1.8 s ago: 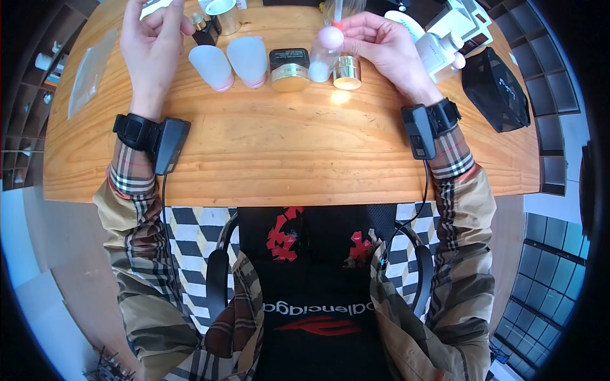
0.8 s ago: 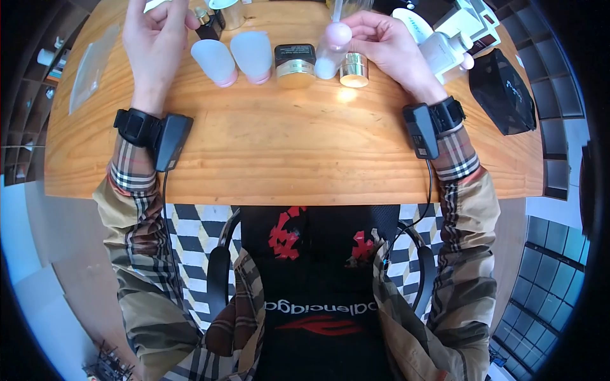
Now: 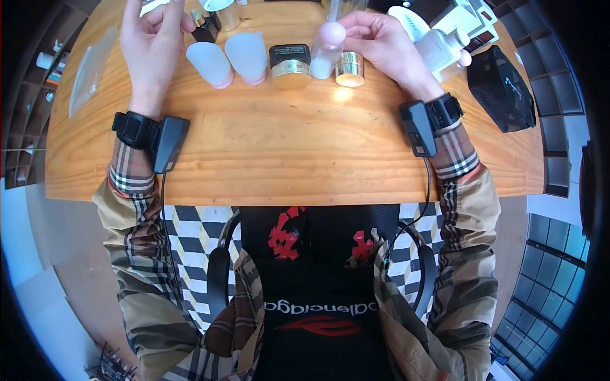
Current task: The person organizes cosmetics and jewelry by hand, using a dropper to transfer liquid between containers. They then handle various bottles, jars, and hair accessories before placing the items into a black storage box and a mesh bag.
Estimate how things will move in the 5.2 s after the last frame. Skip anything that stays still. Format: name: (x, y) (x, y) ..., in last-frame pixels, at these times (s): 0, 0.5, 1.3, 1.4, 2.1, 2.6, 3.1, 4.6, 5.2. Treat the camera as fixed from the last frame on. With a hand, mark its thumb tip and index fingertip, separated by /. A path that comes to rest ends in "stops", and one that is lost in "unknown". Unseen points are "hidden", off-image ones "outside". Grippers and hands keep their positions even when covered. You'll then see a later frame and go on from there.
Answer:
dropper with red bulb: (333, 13) (334, 11) outside outside outside outside hidden hidden hidden
left hand: outside outside (174, 5)/outside (166, 9)/outside (153, 13)/(142, 2) (160, 18)/(150, 8) (159, 15)/(149, 6) (164, 12)/(155, 2) (171, 14)/(162, 2)
right hand: (337, 41)/(327, 33) (337, 36)/(329, 27) outside outside outside outside outside outside outside

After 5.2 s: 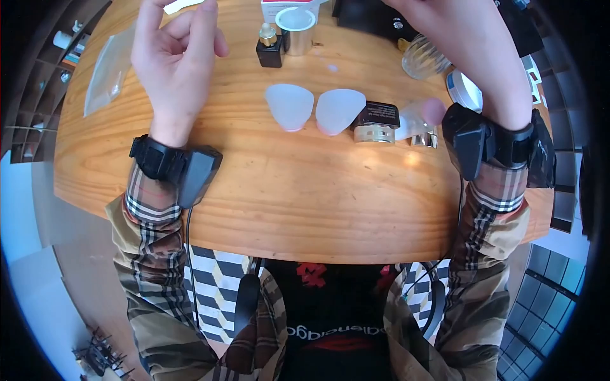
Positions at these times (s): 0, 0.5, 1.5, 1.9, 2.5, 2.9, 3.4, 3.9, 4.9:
dropper with red bulb: hidden outside (362, 12) (366, 12) hidden hidden hidden hidden outside
clear bottle with round pink cap: hidden hidden hidden hidden (515, 169) (515, 169) (540, 171) (565, 173) outside
left hand: (213, 5)/outside (214, 9)/outside (225, 9)/outside (336, 117)/(346, 68) (373, 75)/(391, 40) (552, 165)/(559, 154) (517, 178)/(515, 171) (550, 206)/(552, 189) (216, 4)/outside

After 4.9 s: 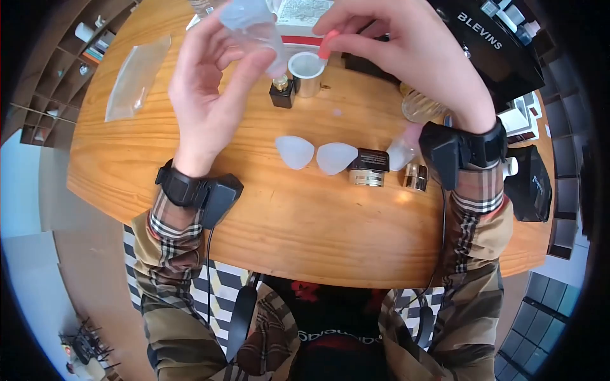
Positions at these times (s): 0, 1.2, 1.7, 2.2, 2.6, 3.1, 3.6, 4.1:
dropper with red bulb: (325, 48) (301, 69) (306, 61) (305, 61) (305, 58) (312, 57) (303, 54) hidden
clear bottle with round pink cap: (255, 32) (269, 66) (280, 64) (281, 67) (280, 67) (275, 68) (283, 69) (295, 67)
left hand: (246, 48)/(232, 6) (262, 76)/(215, 19) (276, 72)/(238, 12) (270, 63)/(233, 7) (266, 59)/(226, 7) (256, 54)/(218, 9) (265, 62)/(238, 12) (271, 56)/(249, 11)
right hand: (343, 39)/(330, 25) (316, 58)/(300, 53) (312, 61)/(300, 52) (318, 44)/(306, 40) (315, 39)/(304, 38) (319, 39)/(310, 34) (317, 25)/(311, 5) (305, 5)/outside

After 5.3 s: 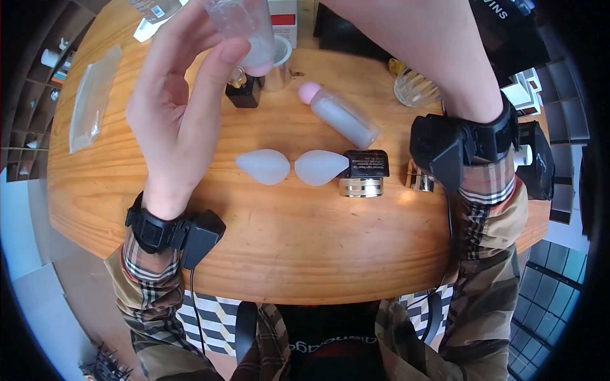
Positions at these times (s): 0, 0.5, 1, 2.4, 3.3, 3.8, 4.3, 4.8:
dropper with red bulb: hidden hidden hidden (278, 24) (266, 31) (266, 35) (268, 36) (263, 34)
clear bottle with round pink cap: (244, 27) (250, 30) (237, 25) (184, 8) (207, 28) stops
left hand: (207, 46)/(196, 8) (213, 46)/(197, 8) (193, 37)/outside (133, 31)/outside (170, 21)/outside (169, 10)/outside (171, 10)/outside (169, 15)/outside
right hand: outside outside (500, 31)/(488, 21) outside (272, 1)/outside outside (279, 11)/(276, 6) (267, 3)/outside

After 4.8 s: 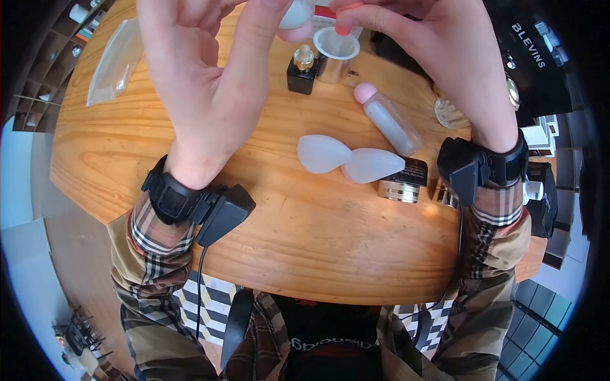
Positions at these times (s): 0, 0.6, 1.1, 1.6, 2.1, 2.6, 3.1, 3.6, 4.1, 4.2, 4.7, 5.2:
dropper with red bulb: (342, 32) hidden hidden hidden hidden hidden hidden (296, 13) stops
clear bottle with round pink cap: (297, 11) (320, 29) (336, 39) (334, 44) (327, 42) (315, 35) (304, 26) (302, 11) outside outside outside (463, 63)
left hand: outside (296, 10)/outside (311, 27)/outside (308, 21)/outside (301, 11)/outside (288, 2)/outside (270, 1)/outside (275, 3)/outside (276, 13)/outside (284, 13)/outside outside outside
right hand: (356, 6)/outside outside unknown

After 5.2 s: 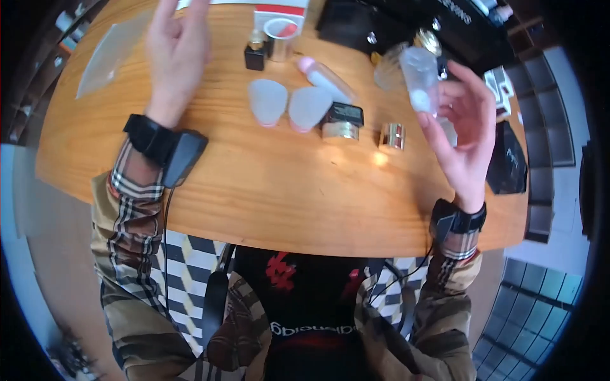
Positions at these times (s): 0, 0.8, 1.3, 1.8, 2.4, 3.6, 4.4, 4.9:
clear bottle with round pink cap: (326, 80) (326, 80) (326, 80) (326, 80) (326, 80) (395, 97) (415, 97) (398, 101)
clear bottle with round pink cap: (420, 82) (410, 139) (393, 134) (397, 138) stops
left hand: outside (217, 1)/(243, 6) outside/(255, 14) outside/(244, 19) outside/(253, 18) (249, 1)/(263, 26) (242, 15)/(253, 29) (244, 20)/(255, 33)
right hand: (421, 115)/(451, 65) (417, 139)/(460, 72) (399, 147)/(422, 84) (471, 110)/(452, 106) (482, 149)/(402, 62) (431, 102)/(423, 101) (415, 120)/(430, 86) (403, 130)/(413, 95)

